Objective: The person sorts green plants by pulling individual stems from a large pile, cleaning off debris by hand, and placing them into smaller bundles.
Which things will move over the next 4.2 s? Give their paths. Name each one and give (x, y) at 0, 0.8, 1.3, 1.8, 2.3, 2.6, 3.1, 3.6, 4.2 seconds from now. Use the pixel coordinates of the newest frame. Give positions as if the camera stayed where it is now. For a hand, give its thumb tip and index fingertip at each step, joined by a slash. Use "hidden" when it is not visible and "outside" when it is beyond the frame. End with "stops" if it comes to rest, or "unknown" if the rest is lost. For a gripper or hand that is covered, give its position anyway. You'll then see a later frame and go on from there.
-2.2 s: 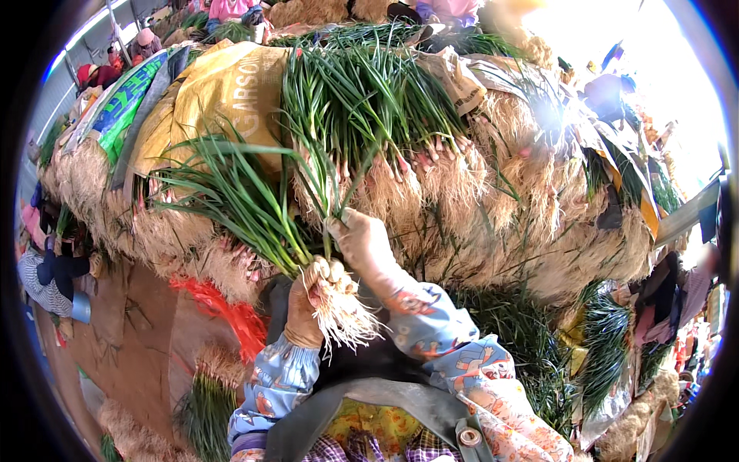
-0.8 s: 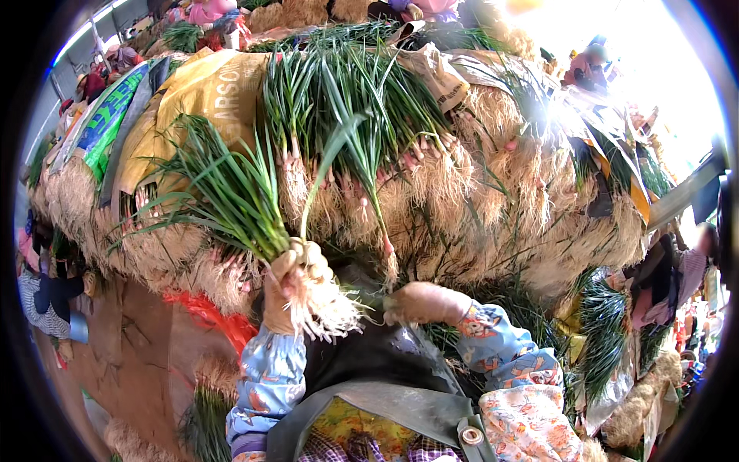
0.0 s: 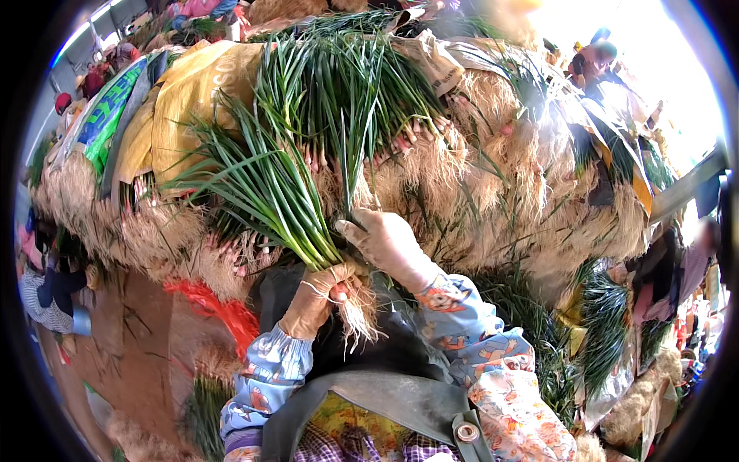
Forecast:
bunch of green garlic plants: (294, 225) (268, 236) (276, 218) (236, 231) (243, 210) (265, 226) (244, 227) (277, 214) (272, 229)
single green garlic stalk: (349, 196) (301, 201) hidden hidden hidden hidden hidden hidden hidden
single green garlic stalk: hidden hidden (388, 136) (274, 181) hidden hidden hidden hidden hidden
left hand: (350, 266)/(356, 270) (293, 281)/(303, 287) (327, 269)/(338, 257) (265, 274)/(274, 255) (283, 251)/(303, 214) (300, 261)/(322, 241) (285, 275)/(301, 218) (335, 250)/(343, 249) (313, 265)/(323, 265)
right hand: (346, 226)/(360, 225) (349, 276)/(358, 272) (385, 163)/(387, 173) (385, 223)/(386, 233) (423, 245)/(418, 246) (312, 227)/(304, 212) (397, 248)/(397, 248) (336, 213)/(345, 214) (322, 227)/(333, 233)

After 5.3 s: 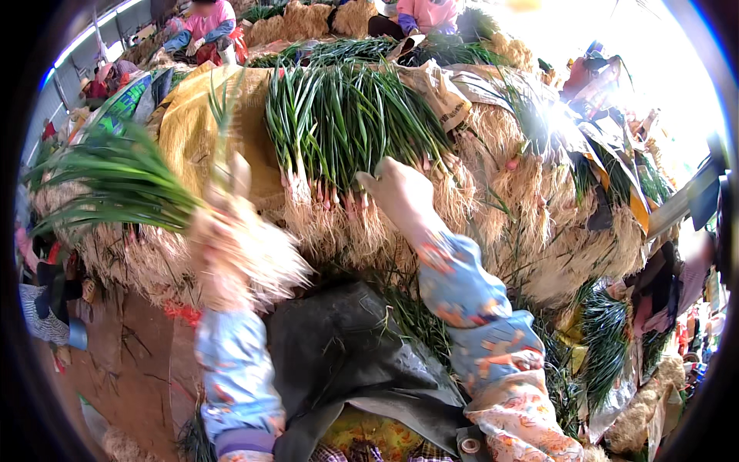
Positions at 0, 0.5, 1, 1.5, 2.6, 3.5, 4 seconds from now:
bunch of green garlic plants: (173, 210) (295, 231) (268, 244) (271, 258) (290, 249) (244, 262) (293, 247)
left hand: (186, 208)/(205, 188) (345, 261)/(351, 263) (298, 277)/(311, 275) (304, 297)/(315, 298) (339, 277)/(344, 280) (278, 292)/(290, 284) (342, 293)/(350, 280)
right hand: (367, 187)/(386, 186) (355, 239)/(360, 238) (408, 306)/(412, 305) (364, 231)/(364, 233) (366, 236)/(365, 230) (400, 284)/(403, 278) (412, 179)/(408, 187)

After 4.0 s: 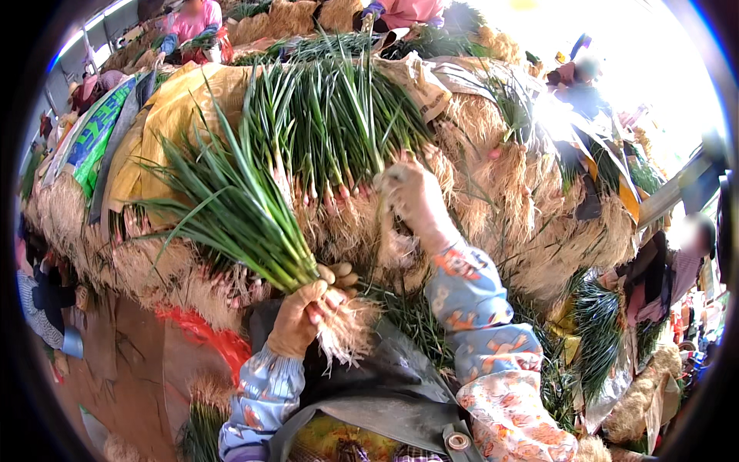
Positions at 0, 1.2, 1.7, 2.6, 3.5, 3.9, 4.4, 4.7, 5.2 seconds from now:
bunch of green garlic plants: (271, 243) (262, 259) (253, 259) (270, 263) (271, 263) (234, 260) (262, 251) (254, 254) (250, 264)
single green garlic stalk: hidden hidden hidden hidden hidden hidden (310, 223) (299, 230) (284, 238)
left hand: (321, 287)/(329, 274) (300, 285)/(311, 282) (281, 291)/(296, 280) (304, 302)/(319, 297) (307, 303)/(317, 298) (266, 311)/(281, 285) (308, 291)/(318, 283) (288, 298)/(304, 291) (262, 311)/(277, 309)
right hand: (391, 172)/(388, 179) (369, 209)/(362, 212) (398, 313)/(401, 306) (314, 251)/(308, 267) (341, 310)/(338, 292) (393, 261)/(394, 250) (310, 249)/(318, 244) (299, 242)/(300, 249) (332, 286)/(341, 297)

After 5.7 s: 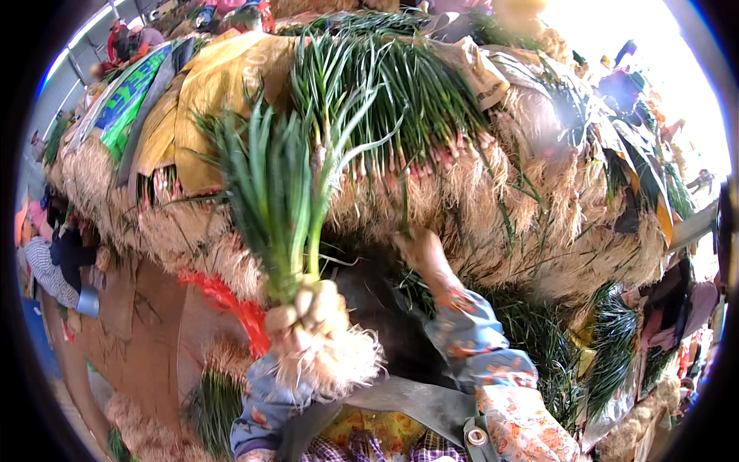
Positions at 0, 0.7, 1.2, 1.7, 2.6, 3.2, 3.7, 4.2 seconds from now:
bunch of green garlic plants: (281, 248) (292, 223) (272, 222) (301, 234) (309, 246) (297, 240) (208, 225) (220, 223)
left hand: (288, 312)/(298, 307) (346, 266)/(355, 260) (299, 264)/(320, 229) (345, 277)/(355, 267) (351, 285)/(364, 292) (312, 294)/(331, 289) (236, 270)/(247, 214) (250, 271)/(276, 221)
right hand: (393, 237)/(389, 240) (378, 201)/(378, 202) (404, 228)/(410, 231) (385, 210)/(389, 214) (372, 266)/(373, 257) (340, 221)/(332, 235) (386, 219)/(404, 180) (426, 285)/(414, 263)

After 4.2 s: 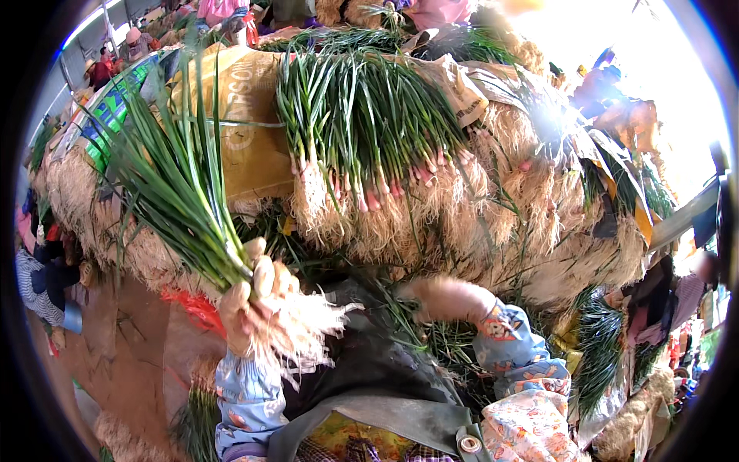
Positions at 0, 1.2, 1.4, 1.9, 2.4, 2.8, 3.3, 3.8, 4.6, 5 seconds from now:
bunch of green garlic plants: (210, 243) (271, 260) (279, 258) (255, 253) (237, 250) (279, 260) (298, 255) (290, 283) (117, 257) (215, 251)
single green garlic stalk: hidden hidden hidden hidden hidden (374, 225) (363, 231) (357, 259) hidden hidden
left hand: (242, 289)/(265, 241) (303, 308)/(316, 299) (313, 308)/(327, 299) (262, 312)/(282, 293) (255, 296)/(286, 259) (327, 302)/(336, 286) (345, 295)/(353, 290) (322, 337)/(339, 322) (157, 314)/(169, 258) (242, 300)/(264, 262)
right hand: (409, 299)/(396, 278) (407, 275)/(406, 274) (343, 251)/(328, 265) (398, 295)/(396, 289) (372, 177)/(376, 185) (367, 270)/(365, 275) (356, 243)/(350, 249) (391, 268)/(383, 269) (382, 230)/(380, 231) (410, 158)/(404, 160)

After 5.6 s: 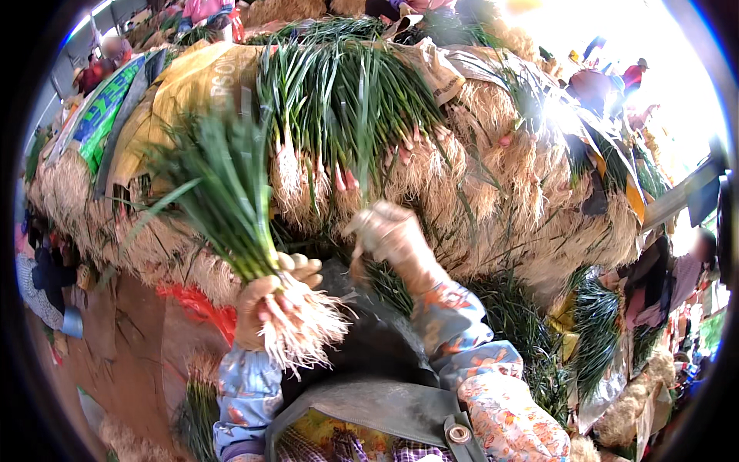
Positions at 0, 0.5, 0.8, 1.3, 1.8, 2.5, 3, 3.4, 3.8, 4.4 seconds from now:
bunch of green garlic plants: (242, 237) (266, 233) (283, 236) (266, 241) (194, 253) (279, 237) (246, 253) (242, 239) (228, 239) (263, 235)
left hand: (270, 279)/(284, 259) (305, 282)/(317, 262) (335, 278)/(342, 275) (291, 293)/(312, 282) (218, 310)/(226, 261) (318, 277)/(331, 272) (284, 299)/(293, 281) (277, 276)/(293, 240) (252, 280)/(268, 246) (311, 272)/(319, 258)
right hand: (367, 218)/(362, 225) (384, 210)/(394, 212) (348, 238)/(352, 237) (315, 228)/(301, 241) (398, 261)/(394, 261) (327, 233)/(329, 247) (383, 192)/(377, 193) (388, 194)/(387, 203) (424, 286)/(424, 285) (346, 199)/(351, 198)

